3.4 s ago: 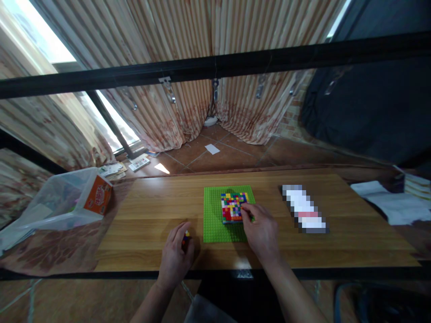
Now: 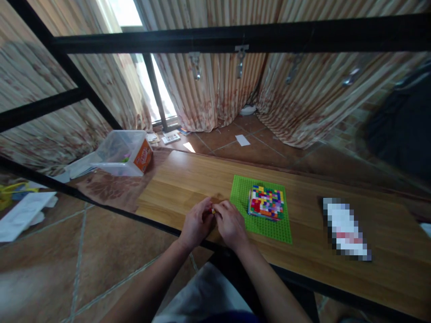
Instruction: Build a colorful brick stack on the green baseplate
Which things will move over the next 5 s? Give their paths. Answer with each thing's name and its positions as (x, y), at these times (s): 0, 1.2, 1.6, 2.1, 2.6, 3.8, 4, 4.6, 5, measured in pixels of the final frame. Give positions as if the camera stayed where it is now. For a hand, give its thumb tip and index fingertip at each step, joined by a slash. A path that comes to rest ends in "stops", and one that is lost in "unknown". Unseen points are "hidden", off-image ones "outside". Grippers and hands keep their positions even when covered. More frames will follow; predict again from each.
small yellow brick: (213, 211) (213, 211) (213, 211) (213, 211) (213, 211) (213, 211) (213, 211) (219, 212) (224, 213)
small white brick: hidden (241, 221) (284, 215) (277, 204) (280, 203) hidden hidden hidden hidden
right hand: (217, 213)/(210, 211) (243, 223)/(238, 221) (285, 217)/(281, 213) (280, 206)/(274, 202) (284, 208)/(280, 202) (278, 201)/(286, 197) (290, 205)/(292, 197) (216, 213)/(212, 215) (225, 215)/(220, 216)

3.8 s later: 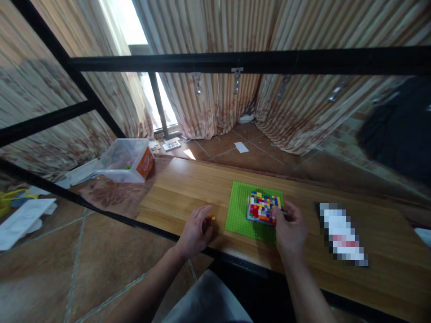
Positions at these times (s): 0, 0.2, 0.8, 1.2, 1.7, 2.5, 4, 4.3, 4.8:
small yellow brick: (213, 218) (213, 218) (219, 218) (223, 219) (288, 223) (275, 208) hidden hidden hidden
left hand: (208, 228)/(213, 208) (206, 228)/(210, 209) (208, 219)/(212, 209) (212, 217)/(212, 208) (228, 210)/(232, 205) (227, 212)/(233, 208) (225, 215)/(233, 209) (214, 215)/(223, 203) (212, 220)/(216, 210)
right hand: (275, 207)/(283, 203) (285, 210)/(288, 203) (215, 219)/(211, 220) (224, 221)/(219, 222) (290, 229)/(284, 224) (277, 210)/(275, 208) (262, 225)/(258, 222) (233, 218)/(226, 213) (227, 215)/(221, 216)

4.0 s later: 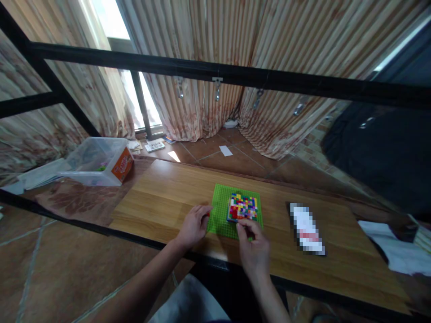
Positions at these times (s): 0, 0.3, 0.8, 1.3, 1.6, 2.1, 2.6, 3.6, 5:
small purple brick: hidden hidden (204, 215) (246, 235) (268, 224) (257, 211) (258, 211) (257, 209) hidden
left hand: (207, 218)/(215, 211) (196, 218)/(205, 206) (194, 223)/(199, 213) (206, 215)/(208, 215) (206, 215)/(208, 215) (206, 215)/(207, 215) (206, 216)/(208, 215) (206, 216)/(207, 215) (199, 222)/(204, 214)
right hand: (241, 225)/(238, 223) (215, 220)/(208, 215) (209, 218)/(204, 219) (248, 239)/(245, 236) (272, 227)/(271, 225) (261, 214)/(257, 210) (261, 215)/(259, 210) (259, 210)/(257, 210) (204, 215)/(201, 219)

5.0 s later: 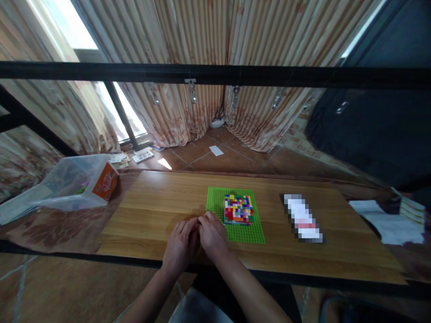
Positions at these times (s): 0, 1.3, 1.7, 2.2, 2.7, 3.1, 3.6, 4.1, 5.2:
left hand: (196, 231)/(200, 222) (198, 233)/(200, 231) (197, 234)/(200, 234) (199, 234)/(202, 232) (199, 234)/(202, 233) (200, 234)/(201, 233) (200, 234)/(201, 233) (199, 234)/(202, 233) (193, 233)/(196, 231)
right hand: (200, 223)/(197, 228) (202, 230)/(196, 232) (203, 231)/(194, 232) (240, 221)/(236, 218) (236, 216)/(234, 214) (243, 217)/(241, 214) (240, 216)/(240, 214) (238, 216)/(237, 213) (244, 227)/(246, 210)

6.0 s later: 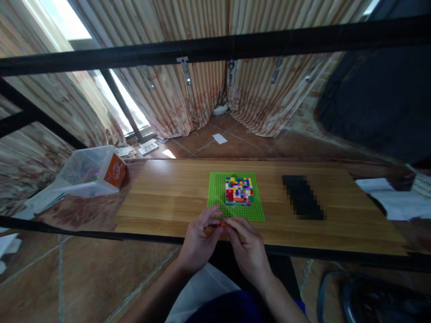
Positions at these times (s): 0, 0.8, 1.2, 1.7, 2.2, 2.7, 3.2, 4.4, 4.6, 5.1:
green baseplate with colorful brick stack: (235, 195) (235, 195) (235, 195) (235, 195) (235, 195) (235, 195) (235, 195) (217, 197) (217, 196) (223, 199)
small orange brick: (223, 223) (236, 217) (251, 205) (242, 193) (240, 192) hidden hidden hidden hidden hidden
left hand: (221, 227)/(222, 208) (222, 219)/(224, 207) (214, 217)/(216, 206) (215, 217)/(217, 208) (215, 218)/(217, 209) (215, 217)/(218, 209) (221, 198)/(219, 186) (191, 177)/(198, 176) (200, 186)/(204, 182) (194, 178)/(201, 174)
right hand: (228, 229)/(220, 222) (240, 221)/(234, 219) (254, 208)/(250, 207) (245, 195)/(243, 193) (241, 194)/(242, 191) unknown

